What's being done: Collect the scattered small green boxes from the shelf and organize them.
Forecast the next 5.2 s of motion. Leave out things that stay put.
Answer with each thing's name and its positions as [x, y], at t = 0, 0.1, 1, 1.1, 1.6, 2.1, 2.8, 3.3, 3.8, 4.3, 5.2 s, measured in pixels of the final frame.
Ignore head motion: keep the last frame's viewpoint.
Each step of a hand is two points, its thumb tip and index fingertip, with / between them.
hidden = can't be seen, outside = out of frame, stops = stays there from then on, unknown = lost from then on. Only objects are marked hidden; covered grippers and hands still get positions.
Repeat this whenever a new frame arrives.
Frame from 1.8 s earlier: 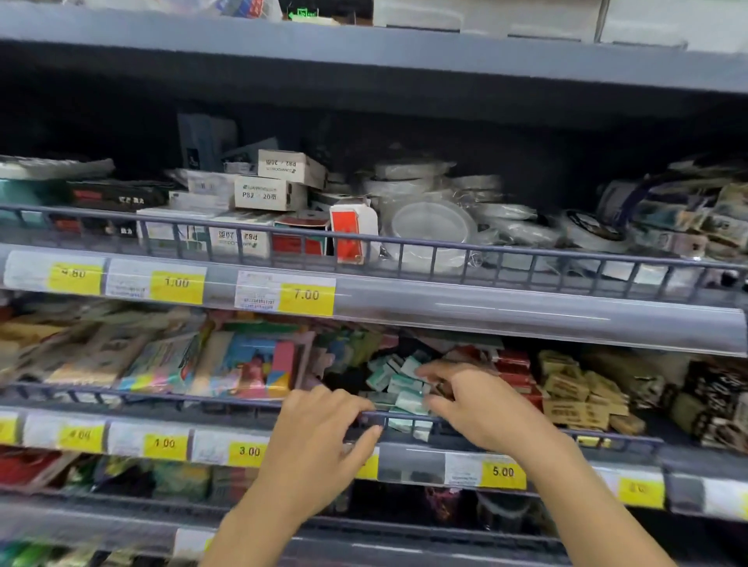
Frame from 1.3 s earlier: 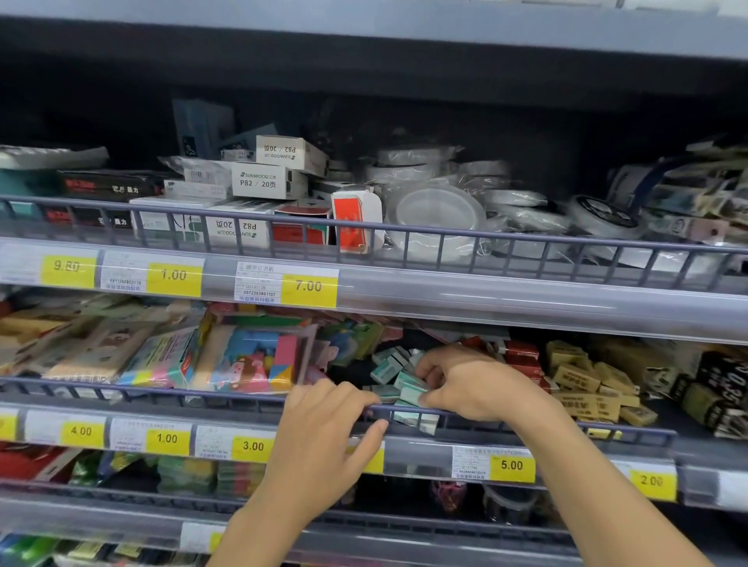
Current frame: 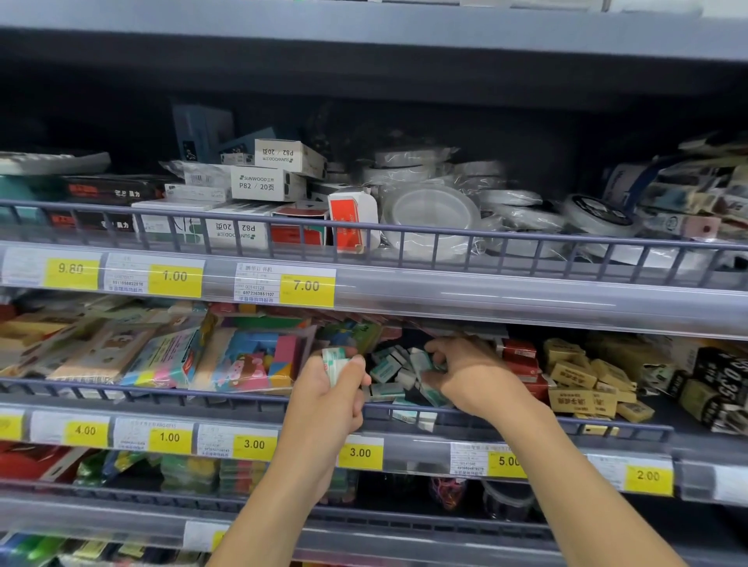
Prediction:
bunch of small green-and-white boxes: [335, 365] [336, 365] [335, 367] [334, 368] [322, 371] [317, 375] [333, 377] [313, 384] [303, 382] [319, 372] [320, 380]
left hand: [357, 359]/[358, 372] [358, 358]/[359, 370] [365, 354]/[369, 352] [366, 359]/[368, 351] [361, 367]/[353, 353] [360, 366]/[353, 353] [378, 362]/[367, 349] [352, 374]/[347, 358] [347, 371]/[337, 359] [360, 362]/[350, 354] [356, 370]/[344, 355]
right hand: [419, 370]/[423, 342] [414, 375]/[419, 345] [359, 393]/[358, 366] [363, 397]/[359, 368] [429, 380]/[434, 364] [449, 371]/[439, 351] [369, 388]/[369, 377] [389, 372]/[381, 357] [377, 394]/[369, 381] [362, 368]/[359, 354] [389, 414]/[390, 400]

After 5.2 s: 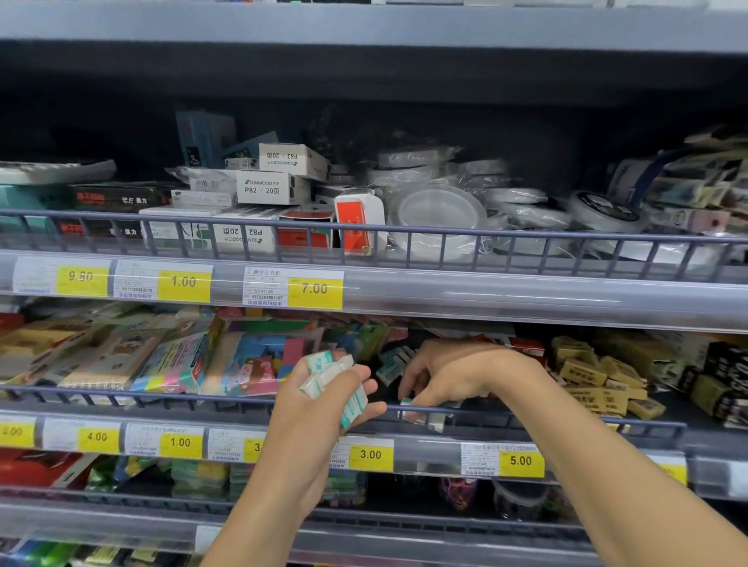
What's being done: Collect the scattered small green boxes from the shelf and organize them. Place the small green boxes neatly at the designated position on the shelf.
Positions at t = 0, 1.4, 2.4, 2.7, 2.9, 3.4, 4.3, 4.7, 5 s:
bunch of small green-and-white boxes: [335, 383] [350, 390] [339, 384] [339, 392] [341, 394] [330, 396] [212, 496] outside outside
small green-and-white box: hidden hidden hidden hidden hidden hidden [348, 508] outside outside
left hand: [365, 371]/[352, 357] [382, 384]/[364, 365] [381, 380]/[358, 360] [368, 386]/[347, 366] [373, 389]/[353, 370] [361, 394]/[344, 369] [243, 500]/[240, 459] outside outside
right hand: [399, 415]/[399, 401] [428, 399]/[430, 382] [366, 402]/[359, 369] [418, 369]/[415, 352] [434, 382]/[433, 369] [437, 397]/[448, 390] [333, 509]/[338, 489] outside outside

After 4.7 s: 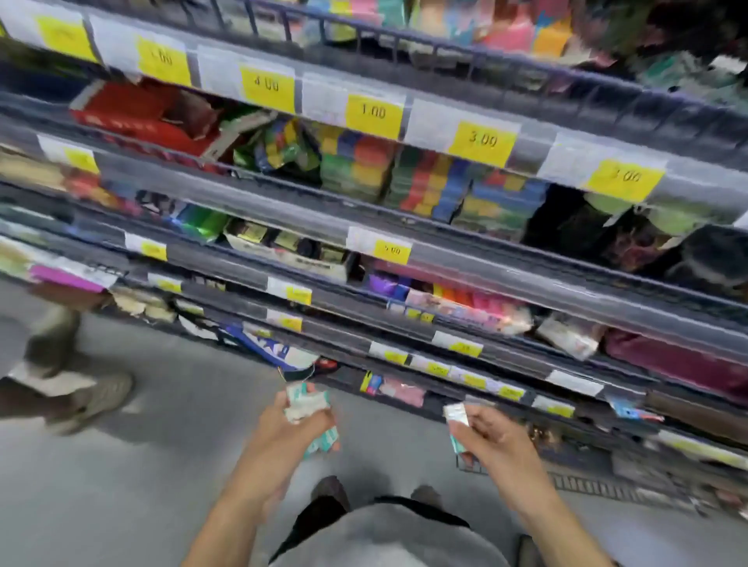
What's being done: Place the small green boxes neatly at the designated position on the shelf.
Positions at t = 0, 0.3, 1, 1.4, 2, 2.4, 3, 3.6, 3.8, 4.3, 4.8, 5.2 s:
bunch of small green-and-white boxes: [310, 414] [277, 504] outside outside outside outside outside outside outside outside outside outside
small green-and-white box: [457, 424] [435, 456] [205, 434] [146, 406] [40, 234] outside outside outside outside hidden hidden hidden
left hand: [339, 422]/[322, 397] [304, 505]/[288, 483] outside outside outside outside outside outside outside outside outside outside
right hand: [449, 428]/[447, 421] [431, 461]/[429, 455] [201, 441]/[193, 433] [141, 412]/[135, 407] [38, 242]/[26, 227] outside outside outside outside outside outside outside

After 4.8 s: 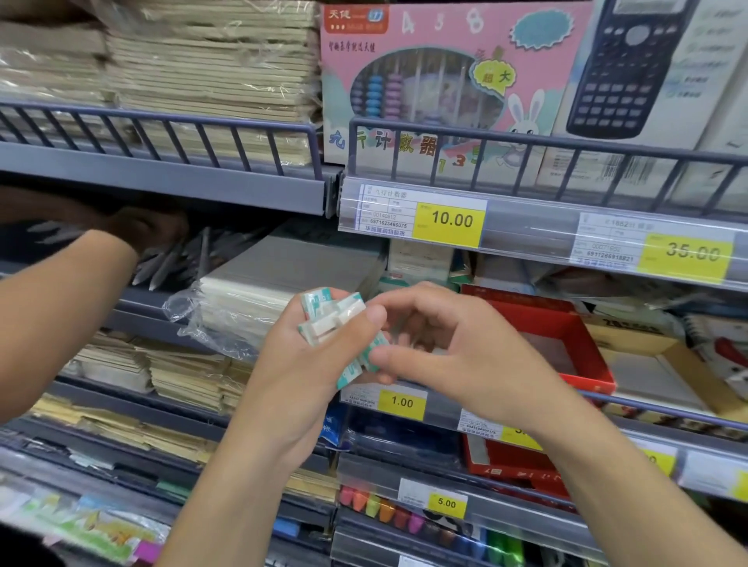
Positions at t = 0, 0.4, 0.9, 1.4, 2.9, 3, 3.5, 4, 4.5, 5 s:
bunch of small green-and-white boxes: [339, 330] [334, 324] [320, 332] [316, 332] [330, 333] [330, 331] [324, 336] [318, 335] [329, 340] [370, 339]
small green-and-white box: hidden [404, 315] [417, 296] [380, 316] hidden hidden hidden hidden hidden hidden
small green-and-white box: hidden hidden hidden hidden [399, 329] [400, 339] [443, 304] [429, 317] [432, 309] hidden
left hand: [379, 314]/[359, 300] [385, 324]/[359, 301] [355, 330]/[339, 310] [351, 327]/[332, 306] [379, 338]/[364, 315] [383, 333]/[361, 313] [358, 336]/[346, 324] [354, 334]/[346, 329] [370, 349]/[362, 336] [429, 355]/[405, 333]
right hand: [373, 355]/[365, 319] [391, 339]/[394, 290] [412, 312]/[403, 290] [387, 319]/[388, 312] [417, 330]/[391, 291] [415, 344]/[392, 314] [447, 305]/[440, 297] [443, 319]/[431, 318] [435, 304]/[434, 312] [413, 329]/[412, 324]

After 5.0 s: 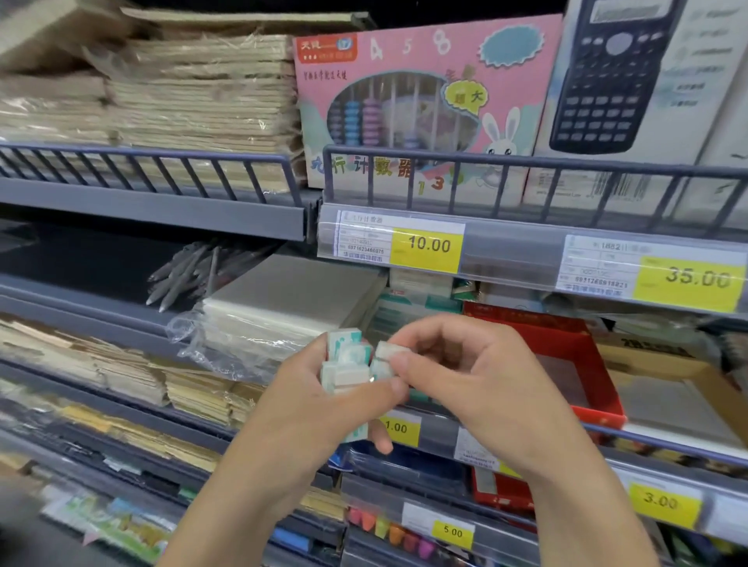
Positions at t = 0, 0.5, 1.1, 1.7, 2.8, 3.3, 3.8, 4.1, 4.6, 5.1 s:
bunch of small green-and-white boxes: [347, 368] [310, 335] [277, 301] [272, 294] [317, 308] [309, 304] [305, 299] [304, 295] [315, 296] [317, 308]
small green-and-white box: [387, 360] [377, 344] [383, 337] hidden hidden hidden hidden hidden hidden hidden
small green-and-white box: hidden hidden hidden hidden [364, 314] [427, 317] [435, 321] [427, 343] [428, 350] hidden
left hand: [405, 387]/[388, 361] [361, 341]/[346, 335] [317, 299]/[302, 300] [306, 316]/[295, 301] [364, 320]/[343, 320] [349, 322]/[340, 312] [327, 331]/[331, 303] [324, 305]/[328, 301] [336, 306]/[342, 300] [357, 322]/[356, 314]
right hand: [392, 358]/[390, 353] [387, 365]/[384, 324] [392, 332]/[388, 324] [393, 347]/[380, 339] [376, 302]/[375, 306] [432, 304]/[417, 292] [435, 325]/[429, 303] [417, 344]/[415, 328] [424, 355]/[418, 347] [357, 321]/[356, 293]

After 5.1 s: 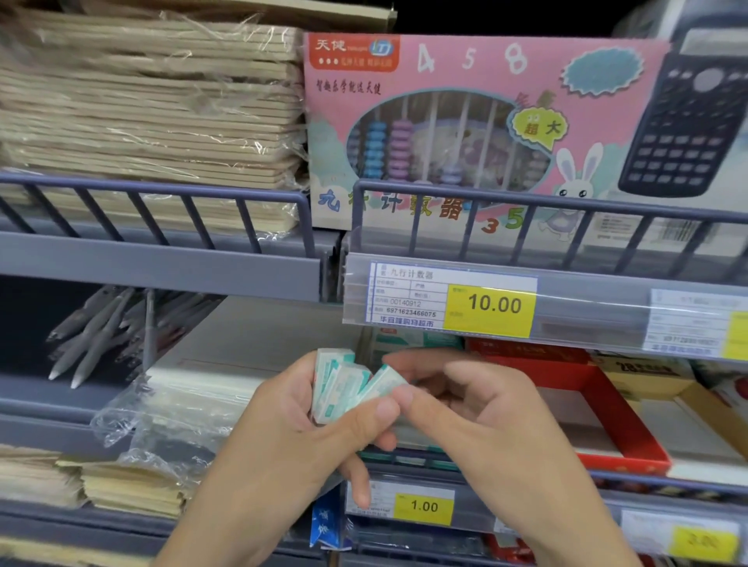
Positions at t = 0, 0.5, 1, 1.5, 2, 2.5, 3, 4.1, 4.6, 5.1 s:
bunch of small green-and-white boxes: [339, 386] [332, 384] [292, 369] [294, 368] [299, 367] [322, 373] [316, 380] [284, 370] [290, 365] [352, 372]
small green-and-white box: [382, 387] [406, 379] [418, 370] [390, 421] [384, 412] hidden hidden hidden hidden hidden
small green-and-white box: hidden hidden hidden hidden hidden hidden [389, 370] [385, 430] [378, 431] hidden
left hand: [404, 405]/[386, 386] [373, 383]/[364, 383] [316, 396]/[325, 376] [313, 390]/[331, 359] [314, 390]/[339, 351] [355, 375]/[358, 374] [350, 381]/[355, 373] [301, 379]/[322, 359] [309, 349]/[324, 347] [379, 396]/[370, 358]
right hand: [395, 399]/[386, 359] [412, 383]/[402, 350] [413, 371]/[422, 363] [393, 415]/[384, 401] [377, 412]/[374, 395] [385, 376]/[376, 356] [411, 359]/[389, 351] [378, 415]/[387, 414] [366, 424]/[374, 414] [404, 419]/[396, 370]

